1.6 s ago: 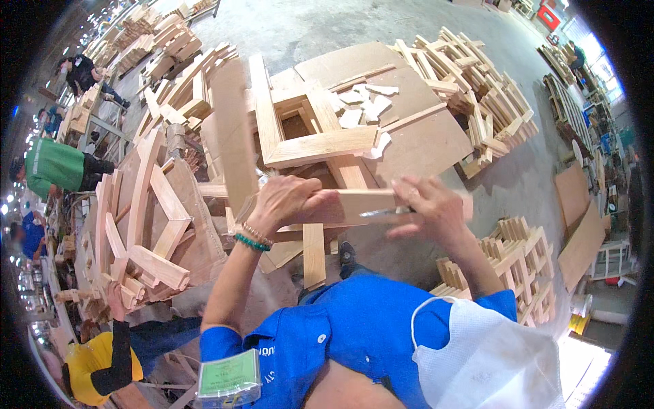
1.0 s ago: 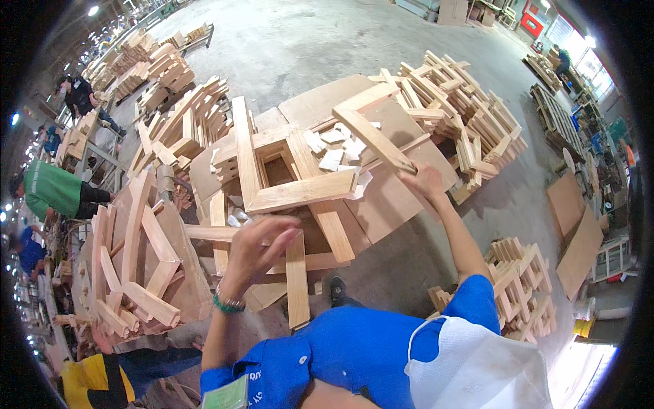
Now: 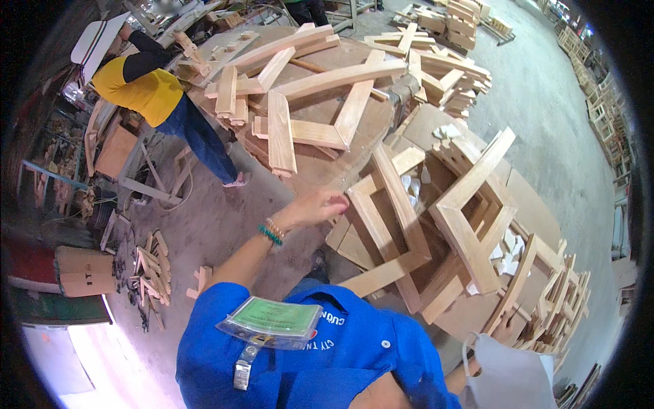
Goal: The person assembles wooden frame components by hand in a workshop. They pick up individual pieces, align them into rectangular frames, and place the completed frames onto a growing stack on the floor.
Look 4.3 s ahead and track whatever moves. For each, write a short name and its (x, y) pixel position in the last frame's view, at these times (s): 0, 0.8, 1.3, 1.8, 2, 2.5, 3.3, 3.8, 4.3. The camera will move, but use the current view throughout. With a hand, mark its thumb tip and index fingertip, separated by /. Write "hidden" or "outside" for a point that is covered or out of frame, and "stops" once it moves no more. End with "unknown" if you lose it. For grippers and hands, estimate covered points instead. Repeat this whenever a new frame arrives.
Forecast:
L-shaped wooden frame piece: (327, 79) (337, 77) (281, 74) (324, 165) (328, 182) (325, 192) (281, 217) (306, 209) (340, 205)
thin metal scraping knife: hidden hidden hidden (404, 252) (393, 256) (390, 290) (490, 344) (492, 296) (495, 284)
left hand: (344, 206)/(344, 201) (319, 95)/(311, 77) (266, 46)/(291, 45) (294, 122)/(325, 105) (301, 135)/(332, 118) (299, 154)/(332, 128) (235, 213)/(275, 154) (271, 175)/(326, 145) (320, 155)/(359, 147)
right hand: (508, 313)/(510, 310) (455, 335)/(452, 335) (492, 302)/(494, 291) (426, 285)/(420, 267) (418, 284)/(409, 270) (411, 315)/(405, 304) (470, 322)/(478, 298) (478, 278)/(478, 263) (484, 268)/(475, 271)

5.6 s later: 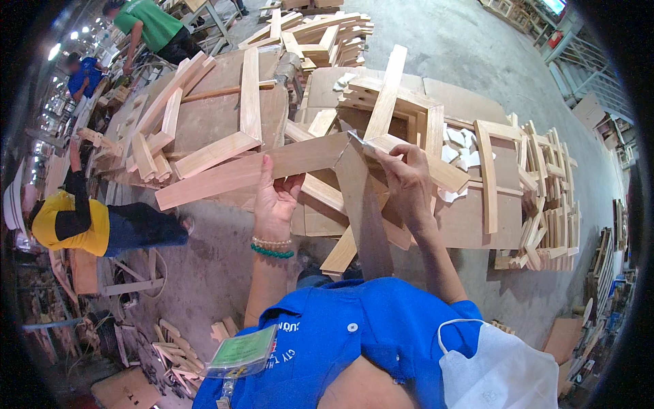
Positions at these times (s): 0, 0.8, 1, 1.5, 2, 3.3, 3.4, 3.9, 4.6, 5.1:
L-shaped wooden frame piece: (281, 164) (235, 187) (240, 197) (237, 195) (237, 190) (439, 194) (430, 199) (484, 212) (522, 198) (550, 186)
thin metal scraping knife: (368, 146) (427, 169) (390, 192) (335, 214) (334, 212) hidden hidden hidden (551, 229) (485, 243)
left hand: (265, 155)/(275, 157) (197, 151)/(208, 156) (209, 160)/(209, 173) (216, 163)/(216, 175) (221, 160)/(219, 172) (434, 178)/(406, 179) (437, 197)/(409, 187) (477, 211)/(458, 194) (400, 221)/(420, 193) (472, 245)/(485, 210)
right hand: (388, 166)/(381, 152) (437, 190)/(432, 174) (407, 213)/(400, 193) (377, 223)/(355, 214) (372, 222)/(353, 211) (479, 241)/(483, 236) (474, 249)/(477, 244) (489, 219)/(481, 220) (553, 230)/(540, 236) (484, 228)/(480, 227)

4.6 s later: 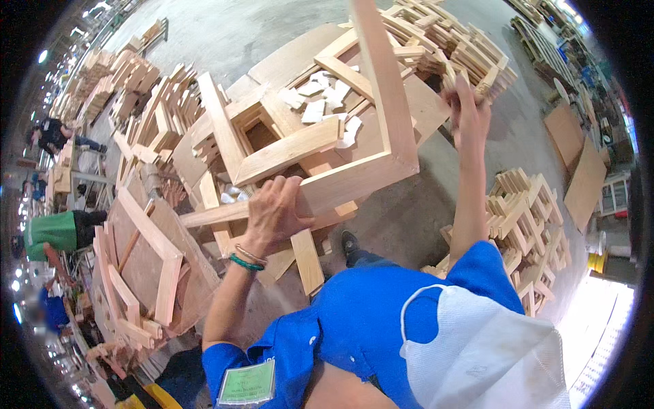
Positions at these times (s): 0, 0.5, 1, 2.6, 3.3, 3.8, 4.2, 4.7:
L-shaped wooden frame piece: (388, 92) (402, 56) (374, 55) (366, 57) stops
L-shaped wooden frame piece: (151, 230) (151, 230) (151, 230) (149, 231) (165, 276) (179, 270) (140, 281) (131, 315)
thin metal scraping knife: (451, 84) (407, 153) (396, 105) (447, 180) (253, 231) (220, 225) (244, 173) (202, 284)
left hand: (310, 217)/(300, 183) (386, 177)/(367, 137) (282, 260)/(277, 242) (156, 227)/(162, 232) (166, 264)/(167, 264) (174, 266)/(176, 266) (119, 287)/(123, 270) (113, 297)/(120, 306)
right hand: (454, 84)/(447, 102) (393, 143)/(391, 144) (386, 92)/(392, 102) (435, 181)/(435, 177) (263, 227)/(244, 220) (239, 226)/(229, 223) (262, 183)/(251, 174) (232, 273)/(206, 280)

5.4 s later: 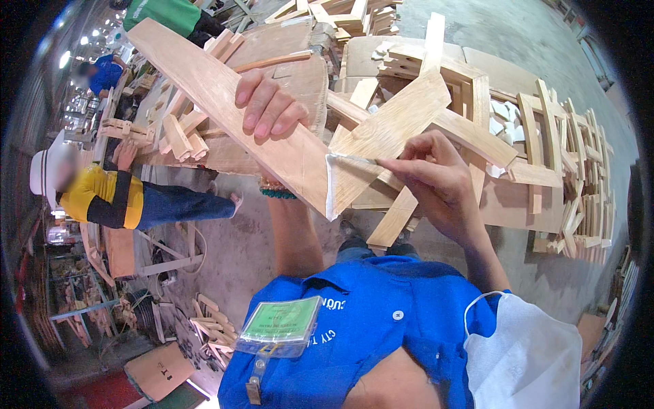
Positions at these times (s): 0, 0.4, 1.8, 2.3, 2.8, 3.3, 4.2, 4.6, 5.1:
L-shaped wooden frame piece: (255, 131) (261, 130) (321, 113) (324, 117) (323, 121) (324, 122) (309, 134) stops
thin metal scraping knife: (366, 160) (370, 222) (403, 155) (393, 173) (406, 167) (407, 166) (394, 168) (387, 161) (399, 159)
left hand: (241, 93)/(239, 103) (221, 100)/(237, 97) (309, 99)/(319, 99) (313, 100)/(319, 101) (311, 106)/(312, 107) (317, 107)/(317, 109) (300, 121)/(303, 125) (299, 124)/(301, 125) (303, 121)/(306, 124)
right hand: (399, 180)/(383, 167) (414, 218)/(398, 212) (423, 171)/(420, 159) (410, 184)/(405, 175) (423, 182)/(421, 172) (424, 180)/(422, 171) (412, 178)/(408, 170) (407, 174)/(402, 165) (416, 168)/(412, 160)

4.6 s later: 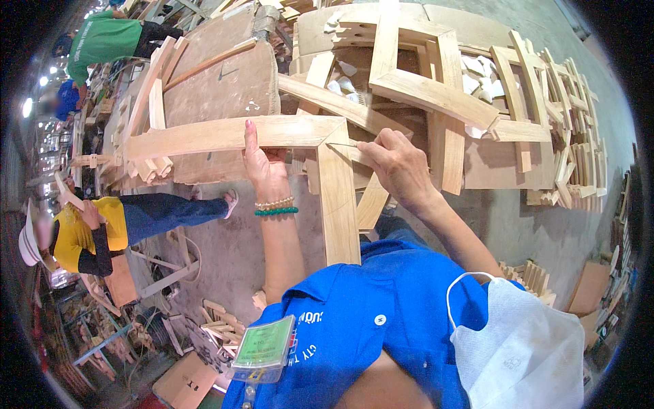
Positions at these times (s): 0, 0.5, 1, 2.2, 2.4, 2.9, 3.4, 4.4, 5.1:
L-shaped wooden frame piece: (261, 133) (265, 130) (266, 130) (270, 129) (268, 121) (442, 64) (460, 172) (568, 276) (584, 219)
thin metal scraping knife: (349, 145) (362, 140) (331, 178) (331, 184) (353, 175) (503, 191) (526, 248) hidden hidden
left hand: (248, 122)/(253, 121) (251, 119)/(258, 119) (249, 120)/(260, 119) (253, 121)/(259, 115) (246, 116)/(258, 108) (406, 129)/(394, 99) (432, 174)/(466, 151) (580, 272)/(578, 270) (590, 219)/(583, 215)
right hand: (373, 155)/(366, 147) (384, 148)/(377, 139) (353, 178)/(348, 168) (358, 182)/(352, 174) (370, 181)/(367, 162) (495, 176)/(513, 155) (476, 244)/(507, 208) (544, 326)/(538, 309) (571, 256)/(576, 255)

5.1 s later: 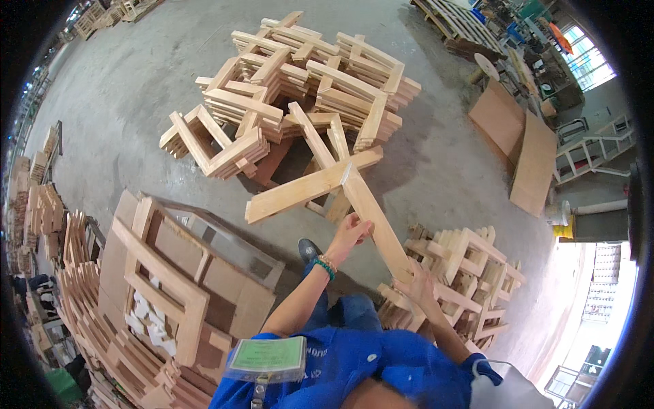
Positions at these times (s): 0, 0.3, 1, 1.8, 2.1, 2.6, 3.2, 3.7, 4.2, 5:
L-shaped wooden frame piece: (163, 268) (163, 268) (163, 268) (163, 268) (163, 268) (163, 268) (163, 268) (163, 268) (178, 230) (332, 165)
L-shaped wooden frame piece: (370, 215) (368, 160) (351, 130) (345, 137) (345, 138) (343, 139) (340, 142) (349, 143) stops
thin metal scraping knife: hidden hidden hidden (359, 160) (358, 165) (358, 166) (370, 180) (380, 192) (346, 181) (372, 186)
left hand: (370, 220)/(362, 216) (319, 222)/(318, 222) (341, 243)/(340, 246) (345, 246)/(344, 250) (342, 250)/(342, 253) (336, 253)/(333, 257) (333, 249)/(331, 252) (211, 254)/(195, 258) (191, 264)/(170, 258) (333, 170)/(341, 159)
right hand: (395, 281)/(408, 257) (386, 205)/(395, 189) (353, 168)/(364, 157) (349, 171)/(360, 160) (351, 171)/(364, 163) (343, 175)/(355, 160) (344, 178)/(357, 163) (375, 200)/(380, 198) (340, 187)/(339, 183) (377, 192)/(370, 170)

